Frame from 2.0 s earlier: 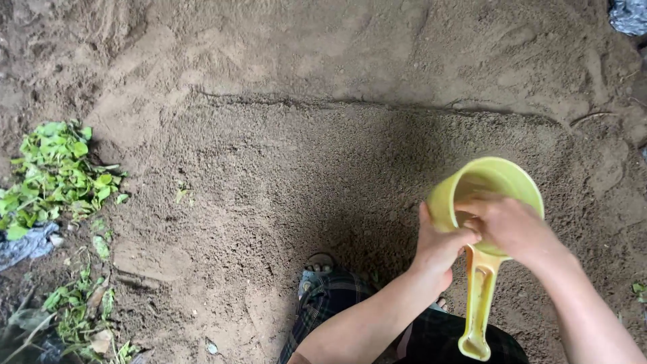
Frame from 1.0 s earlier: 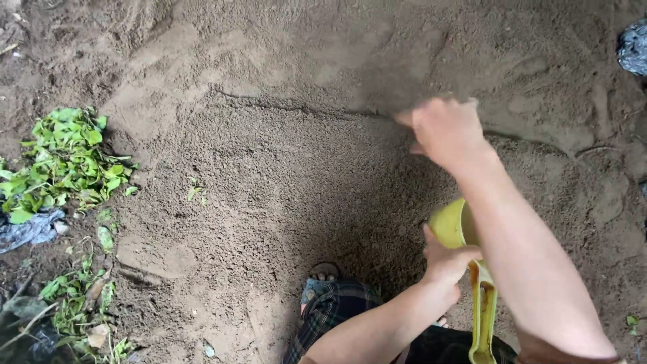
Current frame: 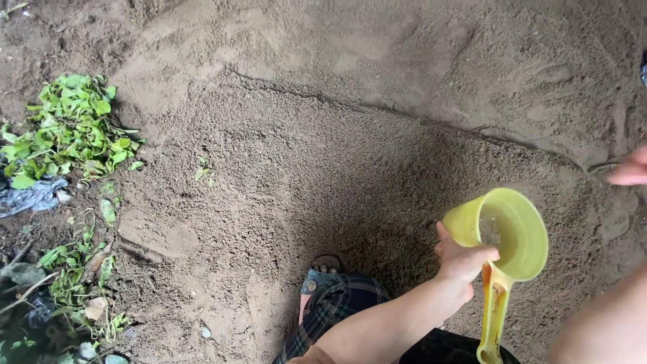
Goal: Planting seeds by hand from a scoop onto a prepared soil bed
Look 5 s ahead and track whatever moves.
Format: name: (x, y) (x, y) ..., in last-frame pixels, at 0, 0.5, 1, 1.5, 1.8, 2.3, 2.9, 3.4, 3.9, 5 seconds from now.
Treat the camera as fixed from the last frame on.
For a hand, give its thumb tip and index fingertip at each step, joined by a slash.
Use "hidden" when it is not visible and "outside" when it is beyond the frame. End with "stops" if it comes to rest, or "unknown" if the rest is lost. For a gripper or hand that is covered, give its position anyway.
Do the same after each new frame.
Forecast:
yellow plastic scoop with long handle: (499, 241) (472, 225) (501, 234) (506, 254) (526, 246) (501, 247) (521, 268) (516, 267) (521, 261) (524, 262)
left hand: (495, 261)/(435, 224) (496, 250)/(435, 222) (499, 265)/(442, 224) (503, 272)/(442, 232) (514, 270)/(450, 232) (501, 269)/(446, 227) (506, 284)/(458, 234) (500, 284)/(475, 243) (506, 286)/(473, 240) (517, 294)/(469, 244)
right hand: (600, 172)/(599, 146) (382, 168)/(361, 121) (506, 263)/(495, 259) unknown

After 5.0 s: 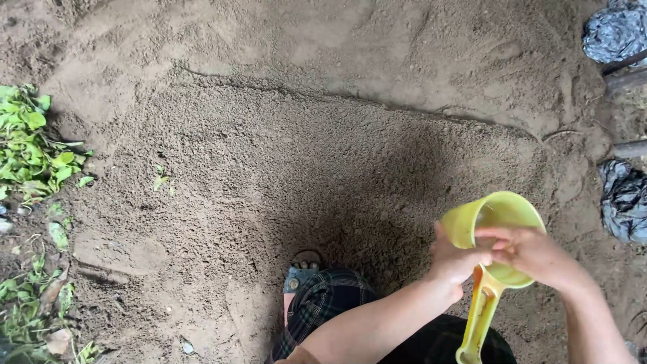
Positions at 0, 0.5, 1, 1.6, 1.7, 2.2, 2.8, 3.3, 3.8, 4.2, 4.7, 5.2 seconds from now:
yellow plastic scoop with long handle: (491, 235) (479, 241) (481, 233) (479, 232) (458, 213) (455, 215) (464, 220) (473, 240) (455, 215) (433, 196) (380, 170) (394, 179)
left hand: (487, 266)/(440, 223) (472, 264)/(436, 224) (474, 252)/(440, 216) (472, 249)/(416, 217) (462, 242)/(413, 216) (455, 238)/(402, 208) (460, 242)/(417, 205) (460, 258)/(430, 220) (451, 234)/(421, 200) (432, 211)/(403, 179) (380, 187)/(358, 163) (388, 196)/(374, 168)
right hand: (490, 261)/(471, 238) (427, 159)/(414, 125) (482, 220)/(474, 217) (594, 131)/(587, 97) (475, 85)/(467, 60) (369, 142)/(355, 106) (471, 225)/(462, 199) (488, 98)/(491, 92) (450, 209)/(441, 194) (444, 198)/(430, 184) (552, 135)/(555, 126) (401, 179)/(398, 168)

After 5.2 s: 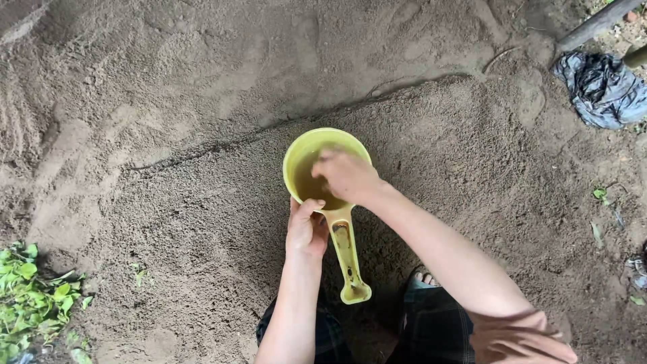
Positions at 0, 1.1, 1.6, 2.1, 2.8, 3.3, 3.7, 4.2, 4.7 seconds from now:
yellow plastic scoop with long handle: (326, 186) (311, 185) (332, 187) (320, 187) (336, 189) (337, 190) (346, 191) stops
left hand: (324, 204)/(305, 184) (308, 201)/(290, 183) (329, 207)/(313, 187) (317, 204)/(299, 185) (330, 210)/(314, 189) (328, 208)/(315, 188) (338, 208)/(323, 188) (340, 214)/(327, 191) (334, 210)/(321, 191)
right hand: (324, 186)/(317, 177) (380, 159)/(371, 140) (332, 180)/(312, 168) (406, 147)/(396, 139) (333, 204)/(322, 197) (513, 75)/(512, 91) (380, 161)/(363, 139) (356, 198)/(343, 189) (587, 68)/(576, 78)

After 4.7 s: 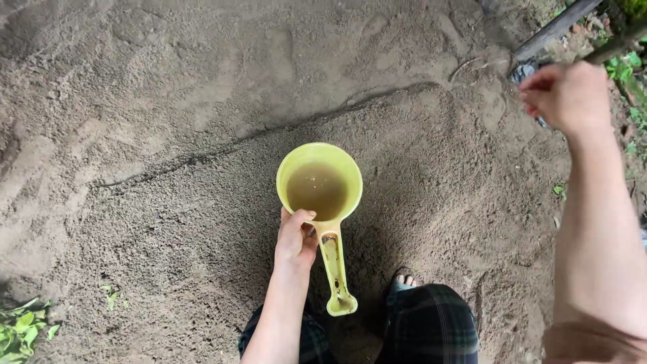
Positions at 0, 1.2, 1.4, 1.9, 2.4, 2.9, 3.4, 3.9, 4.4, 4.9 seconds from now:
yellow plastic scoop with long handle: (320, 197) (324, 198) (320, 197) (330, 200) stops
left hand: (312, 215)/(299, 197) (314, 217)/(302, 197) (311, 215)/(298, 198) (322, 216)/(307, 195) (326, 220)/(312, 196) (317, 217)/(303, 196) (321, 216)/(307, 196) (323, 221)/(310, 198) (318, 219)/(303, 197) (323, 219)/(309, 196)
right hand: (533, 78)/(524, 86) (440, 157)/(433, 142) (432, 180)/(426, 175) (367, 181)/(353, 163) (348, 205)/(333, 196) (506, 156)/(497, 157) (435, 159)/(435, 135) (338, 199)/(321, 183) (536, 111)/(541, 114) (338, 189)/(325, 179)

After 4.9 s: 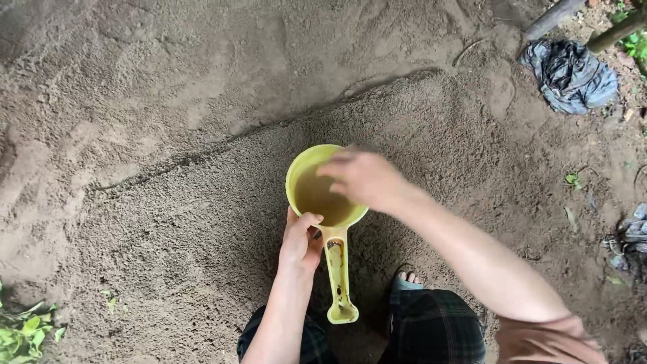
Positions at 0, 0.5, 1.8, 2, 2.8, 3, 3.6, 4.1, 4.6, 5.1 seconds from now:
right hand: (334, 191)/(320, 180) (357, 152)/(350, 147) (505, 73)/(507, 85) (557, 53)/(560, 43) (339, 206)/(337, 207) (351, 187)/(329, 178) (450, 167)/(447, 141) (341, 210)/(334, 203) (524, 135)/(512, 118) (441, 144)/(444, 117)

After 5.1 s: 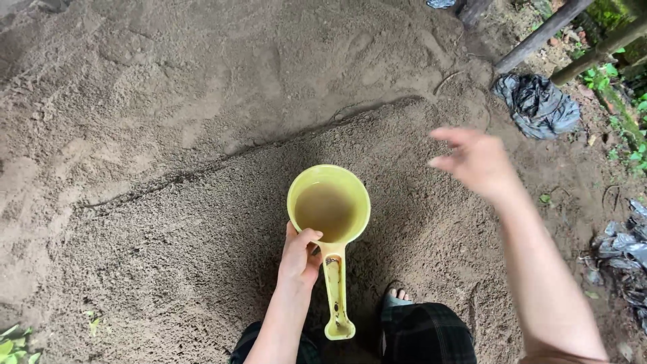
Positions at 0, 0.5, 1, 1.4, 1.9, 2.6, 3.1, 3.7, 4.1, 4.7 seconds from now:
yellow plastic scoop with long handle: (330, 218) (331, 221) (327, 218) (328, 218) (325, 219) (316, 214) (304, 186) (321, 190) (318, 192) (307, 198)
left hand: (319, 235)/(305, 218) (324, 240)/(307, 217) (315, 235)/(303, 221) (318, 235)/(304, 219) (318, 238)/(303, 216) (309, 234)/(294, 213) (300, 204)/(264, 200) (310, 182)/(285, 151) (308, 198)/(324, 178) (205, 167)/(229, 147)
right hand: (427, 162)/(429, 138) (333, 221)/(317, 211) (505, 127)/(488, 116) (432, 153)/(430, 133) (327, 213)/(313, 206) (395, 119)/(395, 112) (328, 221)/(322, 232) (316, 239)/(318, 238) (316, 242)/(322, 241) (315, 255)/(310, 243)

